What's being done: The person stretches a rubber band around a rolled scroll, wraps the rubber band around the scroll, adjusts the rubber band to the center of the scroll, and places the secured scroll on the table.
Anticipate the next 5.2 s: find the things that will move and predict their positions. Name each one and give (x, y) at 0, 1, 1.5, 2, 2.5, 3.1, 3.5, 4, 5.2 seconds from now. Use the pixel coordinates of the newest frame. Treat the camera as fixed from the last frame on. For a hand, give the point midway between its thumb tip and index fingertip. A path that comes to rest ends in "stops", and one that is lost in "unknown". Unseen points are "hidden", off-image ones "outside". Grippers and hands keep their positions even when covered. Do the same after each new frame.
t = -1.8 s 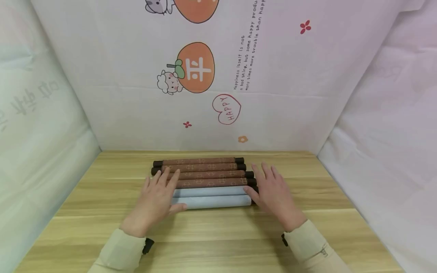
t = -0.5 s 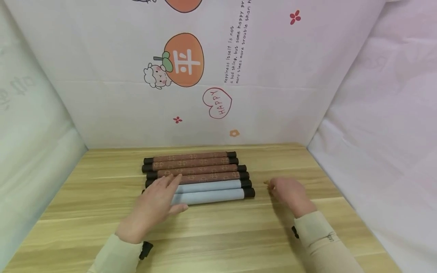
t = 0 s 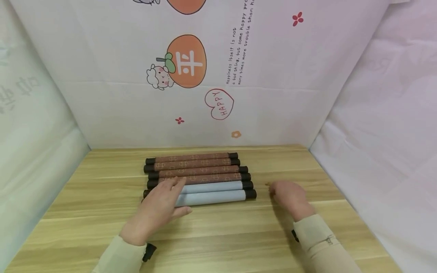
thin tan rubber band: hidden hidden hidden (218, 188) (212, 193) (212, 193) (212, 193) (212, 193) (208, 190)
left hand: (192, 193) (201, 192) (211, 193) (217, 191) (218, 191) (216, 192) (216, 195) (213, 197) (211, 187)
right hand: (278, 195) (259, 185) (238, 186) (220, 190) (218, 193) (217, 194) (217, 193) (219, 195) (214, 194)

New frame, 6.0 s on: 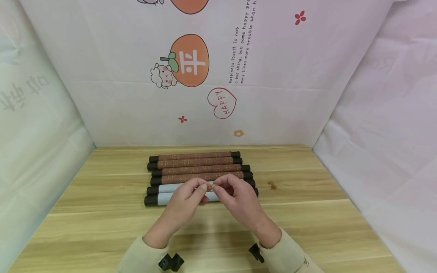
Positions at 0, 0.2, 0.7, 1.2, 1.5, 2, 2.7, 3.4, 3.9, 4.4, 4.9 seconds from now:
left hand: (212, 187) (213, 188) (212, 183) (212, 187) (209, 183) (212, 184) (203, 180) (215, 189) (211, 186) (205, 180) (210, 190)

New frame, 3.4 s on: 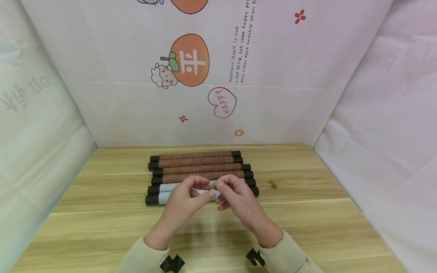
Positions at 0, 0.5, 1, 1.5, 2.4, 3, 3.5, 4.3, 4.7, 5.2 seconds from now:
left hand: (216, 188) (211, 185) (206, 179) (211, 189) (207, 183) (200, 182) (209, 184) (212, 191) (209, 188) (211, 186)
right hand: (222, 184) (221, 186) (216, 190) (223, 182) (219, 187) (220, 186) (211, 189) (229, 177) stops

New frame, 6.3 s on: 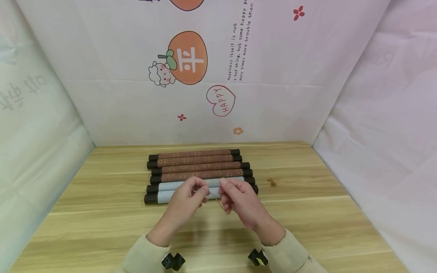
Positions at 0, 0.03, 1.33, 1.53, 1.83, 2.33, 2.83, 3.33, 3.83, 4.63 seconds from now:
light blue rolled scroll: (201, 190) (201, 190) (201, 190) (201, 190) (201, 190) (201, 189) (201, 189) (199, 193) (198, 197) (198, 199)
thin tan rubber band: (215, 194) (216, 193) (234, 184) (238, 183) (244, 182) (249, 181) (250, 181) (248, 182) stops
left hand: (213, 189) (213, 190) (219, 190) (217, 189) (216, 189) (214, 190) (213, 191) (213, 193) (212, 198) (215, 199)
right hand: (225, 188) (225, 187) (233, 174) (236, 174) (242, 171) (249, 171) (250, 171) (248, 171) (246, 173) (245, 174)

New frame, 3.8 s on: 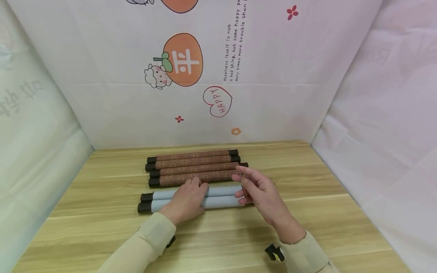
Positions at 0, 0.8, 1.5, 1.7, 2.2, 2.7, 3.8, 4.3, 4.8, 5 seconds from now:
light blue rolled scroll: (196, 199) (196, 200) (196, 200) (195, 200) (196, 198) (194, 198) (177, 201) (181, 203) stops
thin tan rubber band: (244, 184) (244, 185) (244, 185) (246, 185) (248, 184) (249, 183) (245, 185) (241, 191) (238, 197) (238, 197)
left hand: (210, 199) (213, 200) (213, 200) (213, 199) (212, 195) (209, 196) (194, 199) (198, 202) (200, 202) (204, 202)
right hand: (243, 173) (243, 174) (243, 176) (245, 175) (248, 174) (248, 175) (247, 185) (240, 192) (235, 199) (234, 199)

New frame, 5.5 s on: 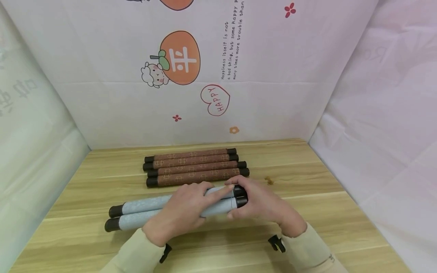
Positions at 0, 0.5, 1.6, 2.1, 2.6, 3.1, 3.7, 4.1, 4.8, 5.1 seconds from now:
light blue rolled scroll: (178, 208) (179, 209) (185, 205) (177, 205) (175, 207) (177, 208) (170, 204) (167, 203) (165, 195) (165, 193)
thin tan rubber band: (231, 199) (230, 200) (228, 199) (223, 190) (227, 195) (215, 199) (217, 201) (217, 205) (216, 204) (212, 188)
left hand: (222, 203) (221, 202) (216, 196) (210, 188) (208, 188) (211, 190) (204, 184) (200, 181) (195, 176) (193, 173)
right hand: (231, 199) (231, 199) (225, 204) (230, 205) (226, 215) (218, 217) (226, 224) (227, 240) (238, 244) (244, 233)

